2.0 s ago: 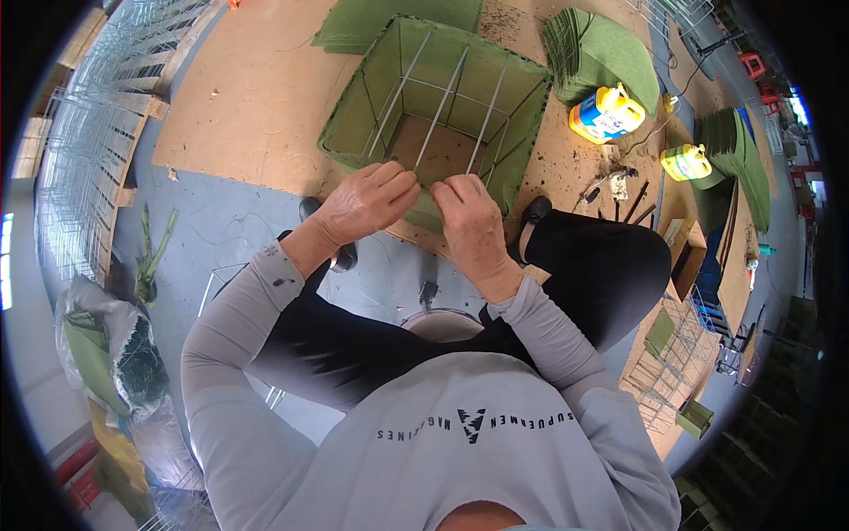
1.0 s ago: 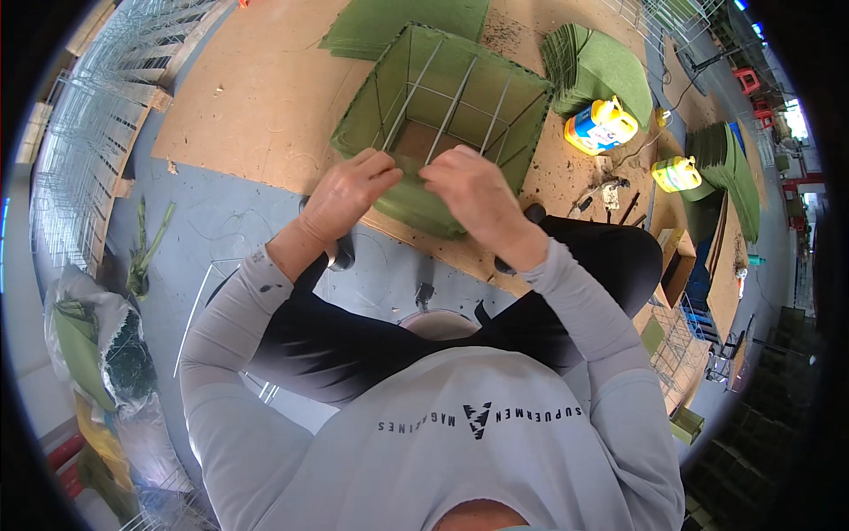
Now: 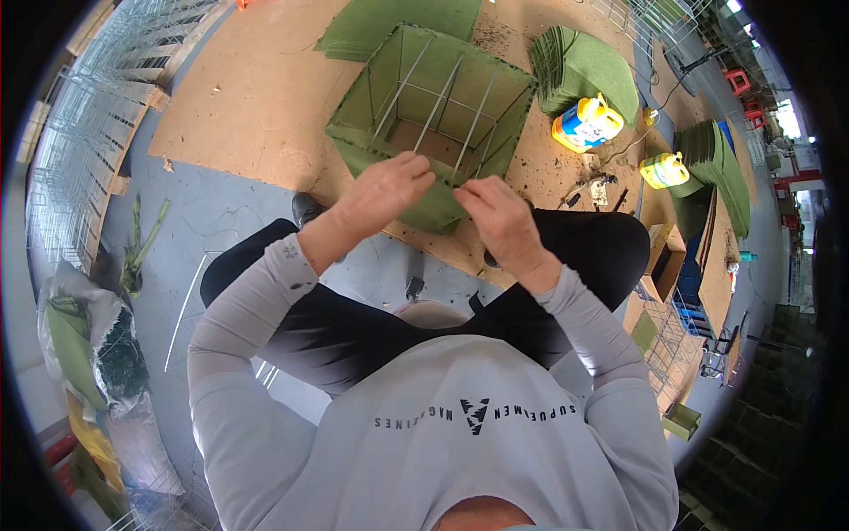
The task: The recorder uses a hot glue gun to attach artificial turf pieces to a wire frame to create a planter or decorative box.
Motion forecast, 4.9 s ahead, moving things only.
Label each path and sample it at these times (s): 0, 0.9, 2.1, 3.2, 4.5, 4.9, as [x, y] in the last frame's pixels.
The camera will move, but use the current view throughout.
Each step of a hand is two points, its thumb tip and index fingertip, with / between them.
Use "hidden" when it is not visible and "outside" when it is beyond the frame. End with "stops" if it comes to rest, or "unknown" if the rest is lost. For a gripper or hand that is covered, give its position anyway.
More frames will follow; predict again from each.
left hand: [410, 190]/[426, 174] [436, 220]/[451, 204] [480, 215]/[487, 201] [486, 211]/[478, 209] [457, 207]/[461, 203] [492, 162]/[494, 162]
right hand: [468, 205]/[460, 188] [518, 187]/[511, 176] [500, 195]/[505, 195] [518, 186]/[507, 175] [487, 212]/[484, 204] [518, 175]/[516, 169]

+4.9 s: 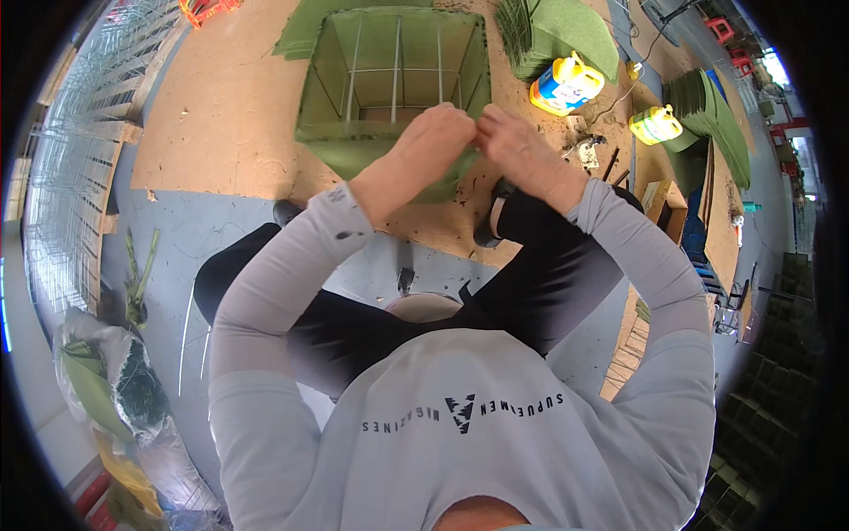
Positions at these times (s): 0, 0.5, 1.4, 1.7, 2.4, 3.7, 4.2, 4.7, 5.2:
green turf-covered wire frame box: [394, 96] [419, 93] [413, 97] [408, 94] [422, 94] [433, 102] [437, 98] [419, 107] [414, 106]
left hand: [456, 144]/[458, 143] [430, 152]/[438, 138] [373, 152]/[380, 139] [368, 158]/[375, 142] [373, 159]/[377, 147] [374, 191]/[388, 173] [383, 189]/[393, 179] [389, 185]/[404, 169] [405, 195]/[415, 184]
right hand: [487, 153]/[485, 147] [489, 155]/[479, 142] [439, 151]/[440, 143] [411, 148]/[407, 144] [422, 145]/[426, 140] [423, 186]/[413, 172] [421, 179]/[417, 175] [485, 191]/[476, 174] [440, 207]/[436, 199]

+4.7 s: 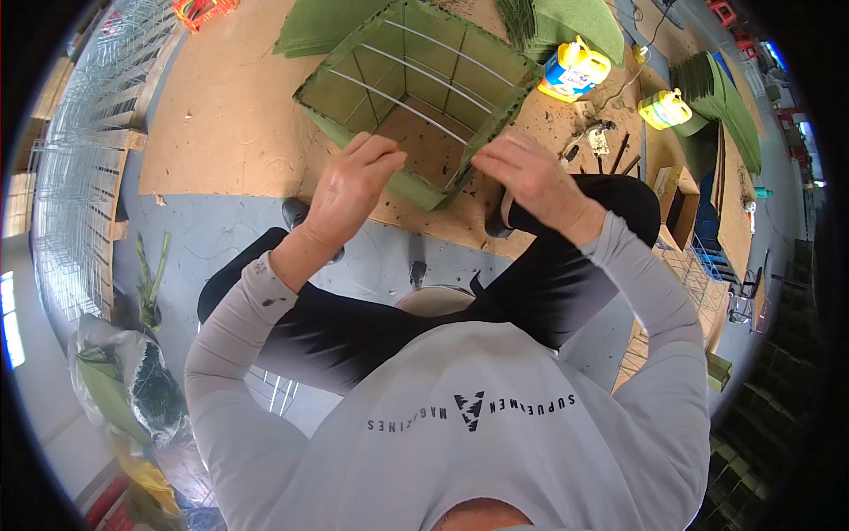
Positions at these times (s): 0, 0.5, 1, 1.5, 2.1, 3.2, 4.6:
green turf-covered wire frame box: [418, 100] [414, 99] [417, 99] [413, 97] [414, 92] [410, 92] [394, 92]
left hand: [392, 180]/[407, 164] [411, 190]/[420, 178] [409, 170]/[415, 157] [414, 189]/[412, 184] [435, 204]/[436, 192] [420, 209]/[415, 199] [397, 148]/[392, 148]
right hand: [491, 182]/[481, 166] [446, 200]/[442, 193] [452, 201]/[454, 184] [443, 209]/[446, 197] [491, 154]/[484, 143] [445, 193]/[443, 183] [447, 118]/[449, 117]

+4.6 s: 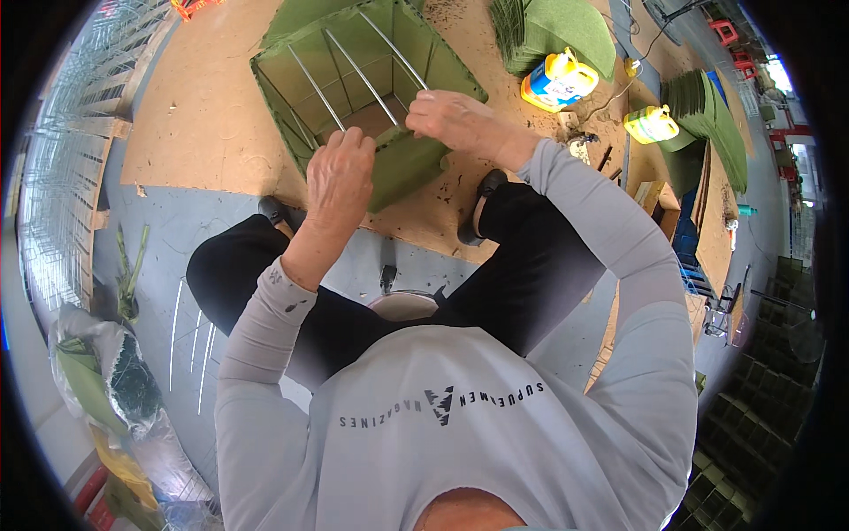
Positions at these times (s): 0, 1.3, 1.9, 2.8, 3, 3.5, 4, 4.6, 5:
green turf-covered wire frame box: [369, 101] [357, 96] [359, 95] [401, 119] [392, 114] [336, 133] [313, 130] [368, 101] [379, 103]
left hand: [369, 158]/[363, 158] [408, 153]/[402, 148] [410, 134]/[406, 131] [408, 156]/[396, 128] [397, 183]/[385, 160] [368, 96]/[362, 59] [273, 59]/[269, 62] [263, 118]/[267, 120] [272, 117]/[276, 122]
right hand: [420, 130]/[423, 128] [457, 126]/[453, 115] [459, 114]/[465, 107] [506, 55]/[526, 63] [490, 45]/[510, 52] [339, 83]/[369, 66] [463, 147]/[457, 164] [458, 37]/[465, 46] [481, 39]/[477, 52]

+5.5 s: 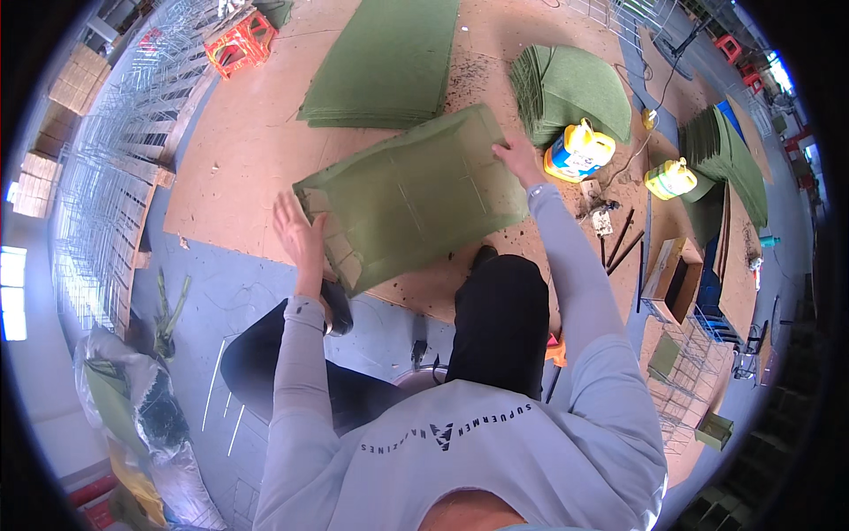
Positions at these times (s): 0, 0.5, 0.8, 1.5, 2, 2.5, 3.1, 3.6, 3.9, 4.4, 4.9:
green turf-covered wire frame box: [411, 199] [397, 183] [395, 177] [407, 178] [396, 185] [395, 186] [395, 186] [401, 180] [393, 178] [399, 178] [402, 183]
orange hot glue gun: [554, 349] [552, 341] [548, 341] [620, 158] [401, 118] [384, 120] [405, 131] [463, 135] [478, 134] [497, 151] [470, 140]
left hand: [322, 208]/[293, 195] [348, 169]/[334, 139] [348, 167]/[339, 143] [367, 135]/[367, 128] [370, 126]/[368, 126] [372, 125]/[370, 125] [372, 130]/[369, 130] [372, 137]/[369, 133] [367, 143]/[371, 134] [373, 157]/[380, 136] [346, 148]/[342, 142]
right hand: [494, 148]/[499, 147] [553, 350]/[549, 358] [532, 335]/[528, 343] [641, 191]/[632, 168] [423, 156]/[422, 147] [410, 155]/[413, 155] [430, 166]/[429, 165] [476, 171]/[472, 170] [495, 173]/[491, 170] [508, 187]/[504, 183] [488, 184]/[486, 178]

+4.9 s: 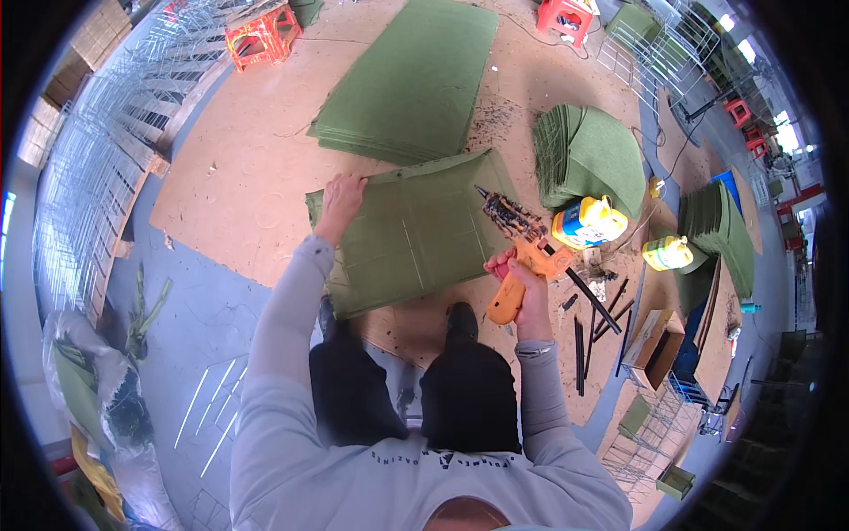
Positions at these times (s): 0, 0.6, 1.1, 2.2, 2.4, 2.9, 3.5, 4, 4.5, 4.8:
green turf-covered wire frame box: [414, 231] [441, 276] [410, 255] [452, 312] [451, 312] [448, 309] stops
orange hot glue gun: [525, 246] [564, 205] [496, 247] [465, 272] [466, 267] [495, 277] [512, 300] [499, 309] stops
left hand: [361, 182]/[357, 175] [387, 241]/[382, 237] [368, 215]/[358, 215] [436, 272]/[426, 263] [435, 271]/[426, 263] [435, 266]/[426, 257] [433, 266]/[424, 256] stops
right hand: [511, 262]/[509, 254] [536, 239]/[557, 219] [480, 278]/[495, 260] [482, 284]/[482, 280] [487, 285]/[484, 277] [490, 301]/[499, 288] [517, 291]/[500, 298] [507, 301]/[495, 302] stops

